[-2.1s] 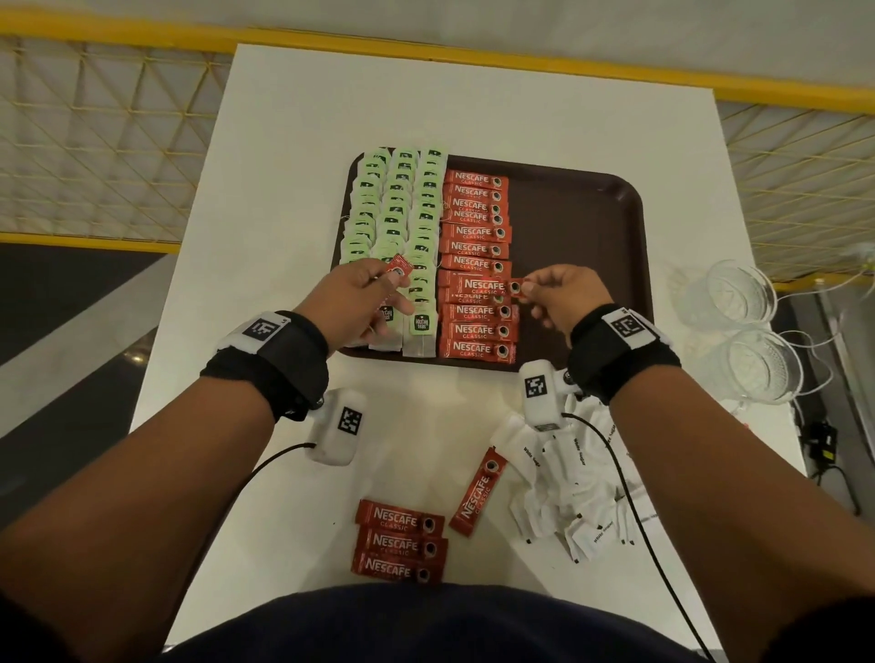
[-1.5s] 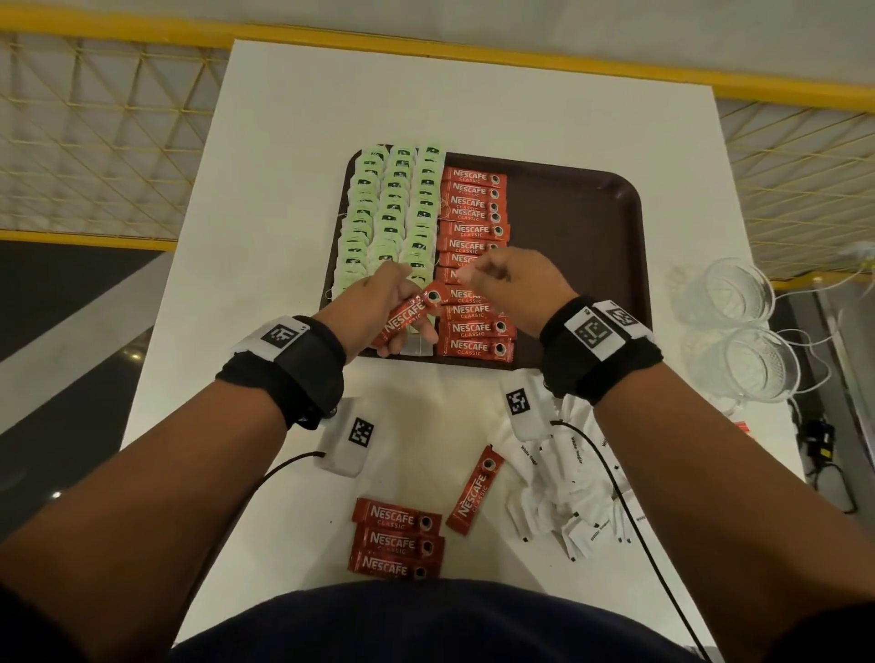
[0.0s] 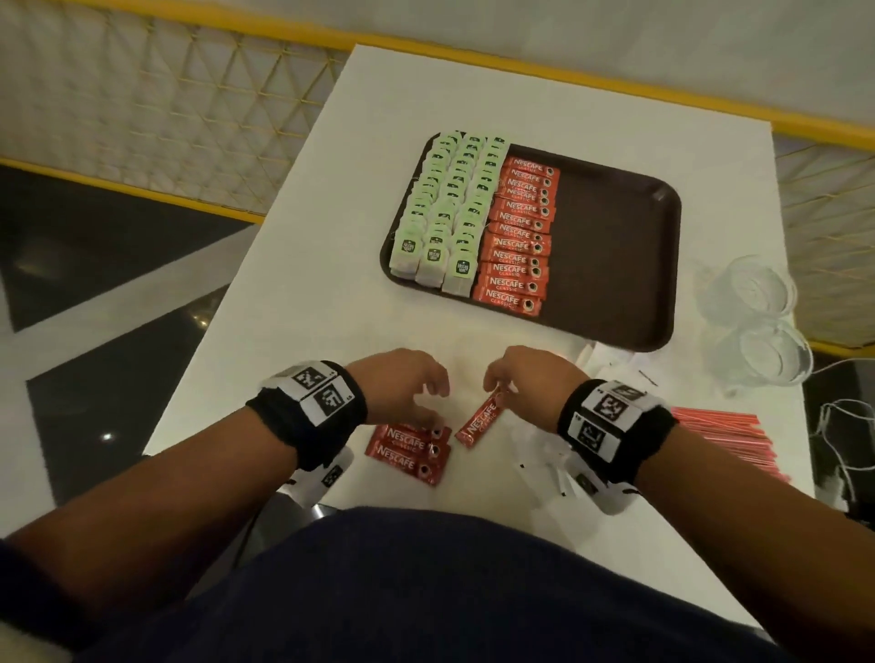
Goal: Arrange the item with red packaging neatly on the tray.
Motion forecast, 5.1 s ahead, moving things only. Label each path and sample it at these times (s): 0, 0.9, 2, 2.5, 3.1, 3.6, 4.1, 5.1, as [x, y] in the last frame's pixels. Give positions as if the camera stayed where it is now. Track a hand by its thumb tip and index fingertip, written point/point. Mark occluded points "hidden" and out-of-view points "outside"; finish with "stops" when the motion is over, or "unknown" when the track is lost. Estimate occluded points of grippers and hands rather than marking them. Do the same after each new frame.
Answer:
red Nescafe sachet: [483, 417] [466, 394] [499, 257] [523, 223] [521, 211] stops
bunch of red Nescafe sachets: [409, 450] [426, 444] [457, 230] [455, 213] [472, 205] [455, 185] [471, 195] [481, 180]
left hand: [444, 419]/[448, 393] [414, 453]/[413, 435] [481, 241]/[470, 254] [473, 199]/[474, 209] [485, 200]/[488, 202] [472, 172]/[474, 189] [476, 182]/[483, 186] [467, 174]/[475, 192]
right hand: [496, 394]/[484, 387] [482, 395]/[486, 393] [516, 261]/[520, 260] [555, 228]/[554, 231] [531, 181]/[534, 196] [564, 204]/[562, 201] [546, 196]/[560, 201] [556, 193]/[570, 198]

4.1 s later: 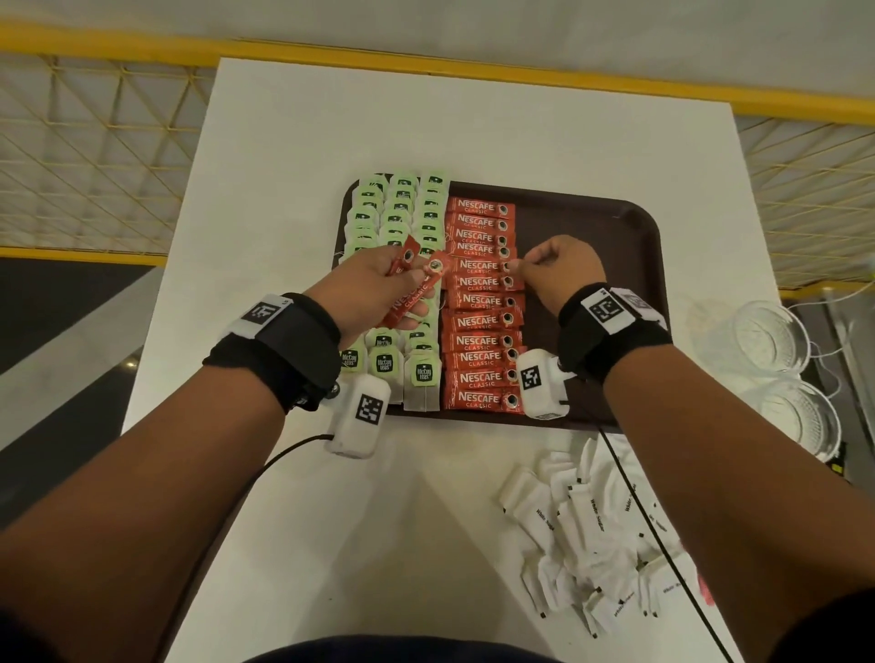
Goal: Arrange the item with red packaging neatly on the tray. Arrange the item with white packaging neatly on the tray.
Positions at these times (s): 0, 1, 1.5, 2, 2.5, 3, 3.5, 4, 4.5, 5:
bunch of red Nescafe sachets: [417, 280] [426, 256] [459, 245] [443, 237] [478, 221] [482, 230] hidden hidden hidden hidden
left hand: [421, 269]/[431, 269] [408, 258]/[421, 275] [419, 242]/[427, 249] [416, 252]/[408, 225] [413, 235]/[399, 208] [390, 261]/[380, 236] [498, 343]/[501, 332] [578, 526]/[571, 506] [617, 530]/[557, 528] [607, 539]/[552, 512]
right hand: [509, 258]/[526, 261] [519, 248]/[535, 251] [493, 249]/[489, 239] [492, 232]/[484, 236] [518, 218]/[513, 220] [518, 228]/[525, 229] [596, 349]/[590, 346] [690, 580]/[672, 535] [667, 592]/[671, 542] [669, 598]/[679, 558]

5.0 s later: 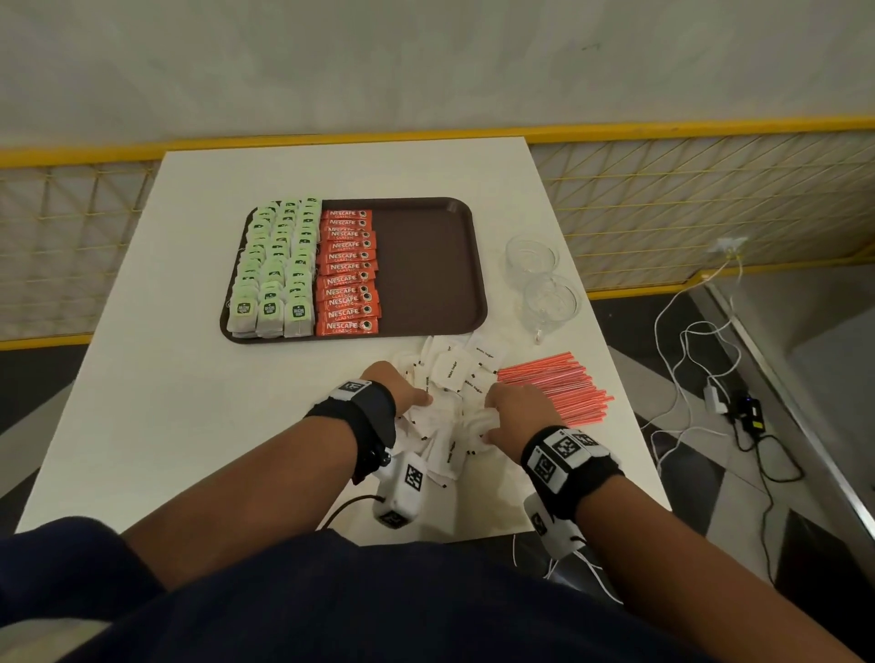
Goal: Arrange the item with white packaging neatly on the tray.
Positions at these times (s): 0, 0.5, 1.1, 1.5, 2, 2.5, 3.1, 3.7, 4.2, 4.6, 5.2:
bunch of white sugar packets: [414, 383] [401, 348] [357, 280] [323, 230] [303, 207] [317, 220] [316, 217] [318, 223] [321, 226] stops
white sugar packet: hidden hidden hidden [350, 226] [390, 209] [381, 208] [380, 204] stops
left hand: [432, 399]/[400, 396] [401, 344]/[395, 336] [352, 268]/[356, 256] [330, 227]/[322, 210] [305, 206]/[297, 192] [317, 216]/[312, 207] [313, 209]/[311, 203] [315, 218]/[313, 211] [322, 221]/[320, 213] [324, 224]/[323, 222] [325, 225]/[327, 219]
right hand: [482, 433]/[490, 407] [462, 370]/[467, 364] [371, 276]/[385, 261] [357, 230]/[368, 229] [396, 209]/[402, 211] [391, 198]/[403, 207] [384, 208]/[389, 208] [384, 200]/[395, 210] [396, 216]/[400, 216] [395, 221]/[406, 225] [390, 202]/[392, 197]

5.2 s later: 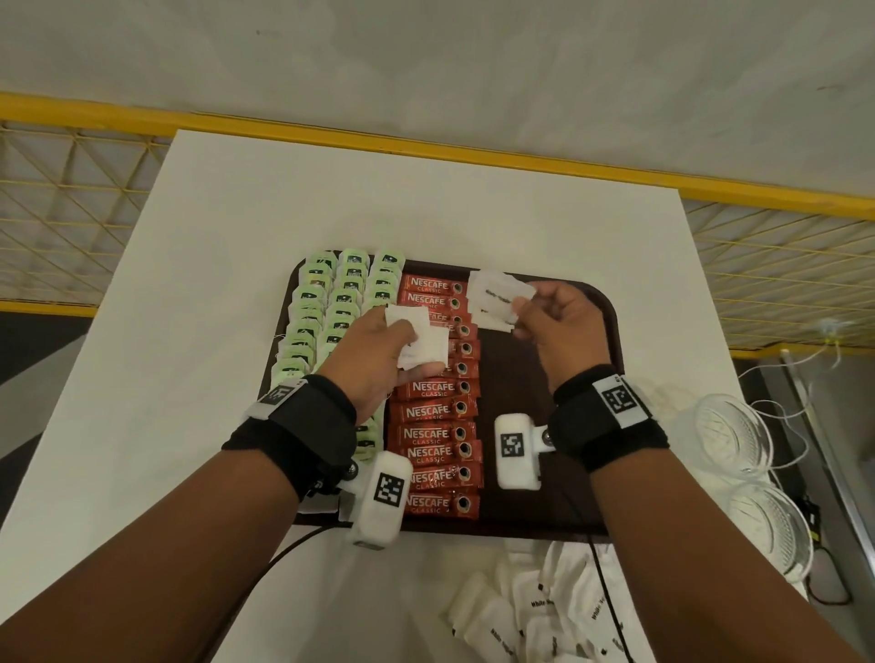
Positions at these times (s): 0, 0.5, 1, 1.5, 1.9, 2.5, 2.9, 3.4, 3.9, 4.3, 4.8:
bunch of white sugar packets: [418, 339] [410, 346] [424, 346] [413, 350] [424, 354] [433, 356] [424, 363] [441, 353] hidden hidden hidden
white sugar packet: [503, 298] [494, 320] hidden hidden hidden hidden hidden hidden hidden hidden hidden
white sugar packet: hidden hidden [446, 326] [504, 336] [494, 334] hidden hidden hidden hidden hidden hidden
white sugar packet: hidden hidden hidden hidden hidden [508, 323] [505, 342] [500, 344] hidden hidden hidden
left hand: [420, 330]/[423, 317] [414, 336]/[418, 325] [446, 336]/[437, 318] [407, 350]/[419, 322] [426, 356]/[419, 330] [426, 366]/[437, 341] [410, 360]/[425, 336] [426, 352]/[423, 336] [423, 341]/[425, 337] [417, 372]/[420, 369] [511, 533]/[507, 529]
right hand: [520, 303]/[523, 293] [509, 313]/[520, 318] [448, 340]/[458, 343] [514, 330]/[513, 321] [495, 307]/[509, 308] [509, 324]/[509, 312] [509, 345]/[516, 331] [495, 316]/[507, 318] [527, 351]/[528, 350] [514, 348]/[525, 343] [612, 568]/[616, 557]

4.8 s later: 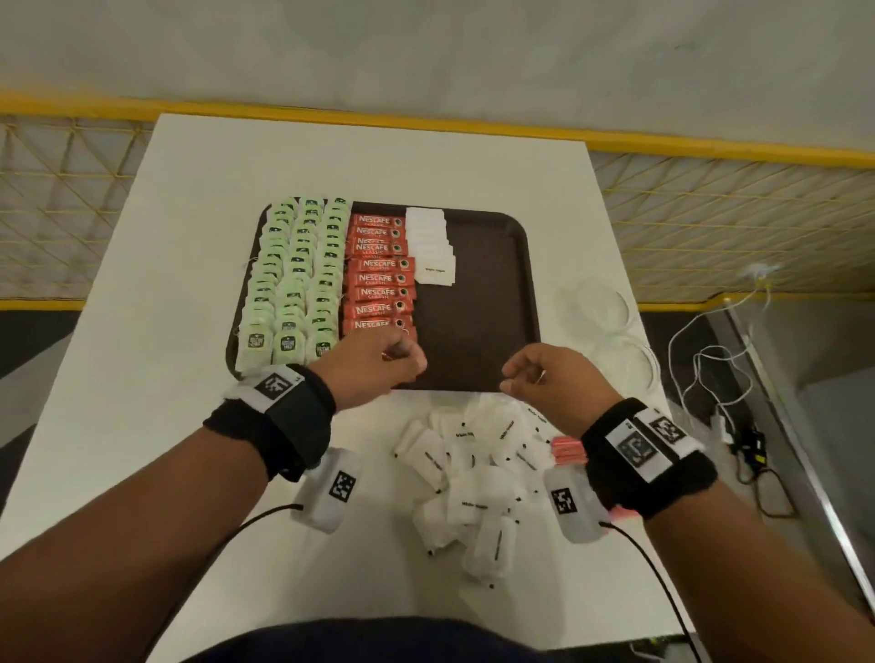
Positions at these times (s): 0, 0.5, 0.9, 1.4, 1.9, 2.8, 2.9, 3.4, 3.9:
bunch of white sugar packets: hidden hidden [432, 452] [430, 458] [368, 410] [328, 328] [343, 320] [370, 280] [362, 285]
white sugar packet: hidden hidden hidden hidden hidden hidden [381, 321] [454, 278] [436, 279]
left hand: [424, 359]/[423, 361] [445, 469]/[425, 421] [444, 475]/[422, 433] [438, 480]/[415, 442] [367, 410]/[370, 391] [334, 341]/[322, 306] [352, 332]/[338, 299] [376, 285]/[354, 269] [366, 287]/[350, 276]
right hand: [501, 384]/[506, 378] [503, 434]/[519, 402] [493, 440]/[515, 399] [506, 427]/[519, 411] [459, 402]/[464, 390] [359, 325]/[383, 316] [382, 319]/[401, 315] [463, 282]/[469, 281] [444, 277]/[454, 279]

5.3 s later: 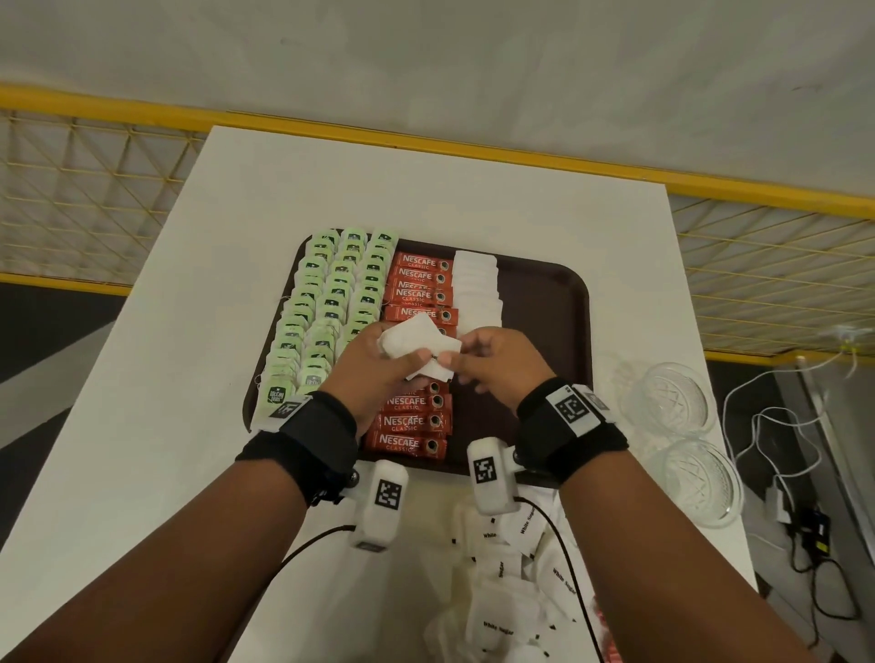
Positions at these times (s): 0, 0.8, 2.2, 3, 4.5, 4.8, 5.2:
bunch of white sugar packets: [414, 343] [402, 353] [428, 359] [429, 372] hidden hidden hidden
white sugar packet: [437, 358] [474, 349] hidden hidden hidden hidden hidden
white sugar packet: hidden hidden [449, 366] [475, 369] hidden hidden hidden
left hand: [427, 352]/[412, 330] [402, 360]/[395, 341] [430, 365]/[423, 346] [422, 378]/[426, 356] [499, 541]/[484, 490] [490, 552]/[470, 486] [476, 557]/[466, 523]
right hand: [440, 352]/[452, 356] [483, 347]/[502, 346] [463, 361]/[469, 360] [477, 351]/[488, 364] [563, 599]/[583, 545] [551, 599]/[587, 561] [558, 594]/[569, 564]

